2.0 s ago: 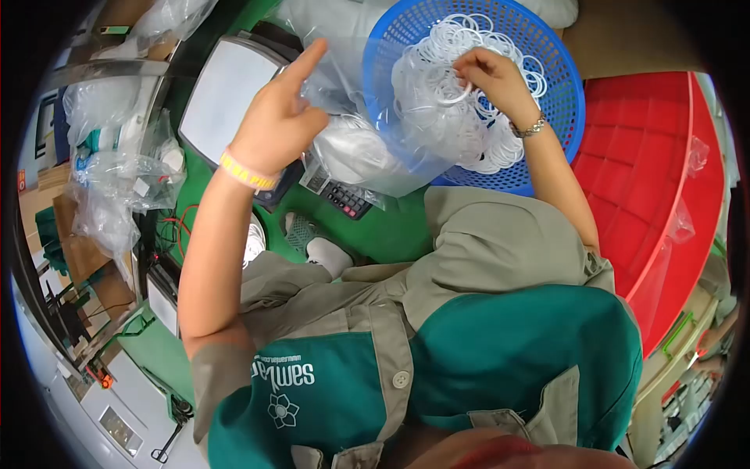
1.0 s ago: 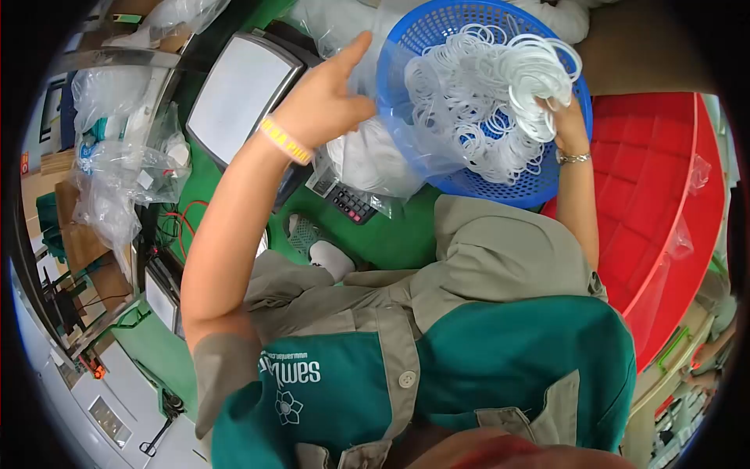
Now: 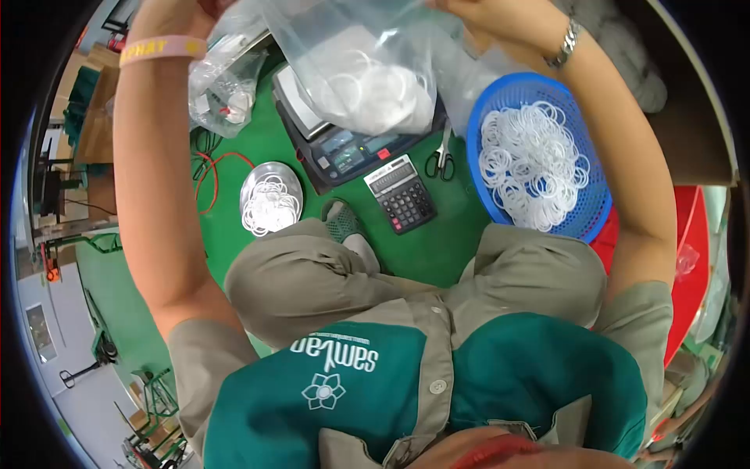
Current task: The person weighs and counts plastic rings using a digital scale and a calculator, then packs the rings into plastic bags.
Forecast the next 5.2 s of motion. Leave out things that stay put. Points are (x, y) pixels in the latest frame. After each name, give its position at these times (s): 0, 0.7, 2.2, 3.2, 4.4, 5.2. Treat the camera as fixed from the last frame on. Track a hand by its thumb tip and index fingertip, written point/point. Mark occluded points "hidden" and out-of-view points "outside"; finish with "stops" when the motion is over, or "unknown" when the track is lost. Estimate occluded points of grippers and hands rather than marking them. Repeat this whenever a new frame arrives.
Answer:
clear plastic bag of white rings: (357, 64) (304, 50) (301, 60) hidden (327, 56) (305, 71)
left hand: outside (200, 48)/(187, 25) (225, 37)/(228, 23) unknown
right hand: (445, 4)/outside outside (290, 49)/(290, 46) unknown

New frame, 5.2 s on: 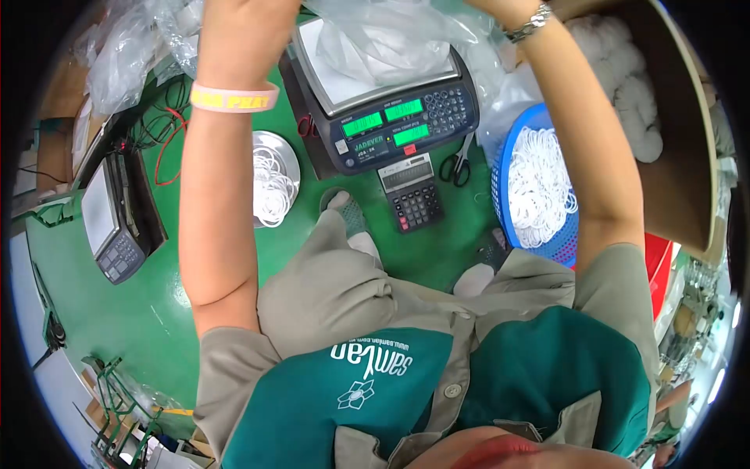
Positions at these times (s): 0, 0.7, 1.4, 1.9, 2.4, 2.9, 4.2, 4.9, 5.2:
clear plastic bag of white rings: (377, 38) (388, 17) stops
small bunch of white plastic rings: hidden (590, 162) (594, 200) (605, 211) (605, 216) hidden hidden hidden hidden
right hand: outside (591, 163)/(597, 146) (596, 208)/(596, 203) (608, 217)/(611, 211) (609, 221)/(611, 214) (605, 216)/(605, 216) (603, 214)/(604, 216) (595, 218)/(597, 221) (595, 220)/(597, 224)

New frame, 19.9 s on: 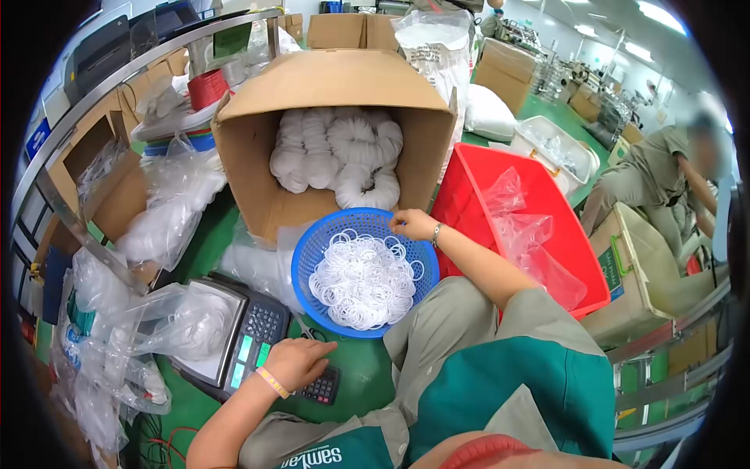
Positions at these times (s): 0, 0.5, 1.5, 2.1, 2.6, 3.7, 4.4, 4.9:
left hand: (325, 363)/(333, 346) (324, 370)/(331, 353) (322, 370)/(328, 354) (308, 362)/(313, 348) (302, 340)/(307, 320) unknown
right hand: (393, 231)/(392, 228) (395, 239)/(394, 241) (392, 240)/(392, 241) (377, 283)/(374, 279) (378, 282)/(374, 279) (687, 382)/(697, 382) unknown

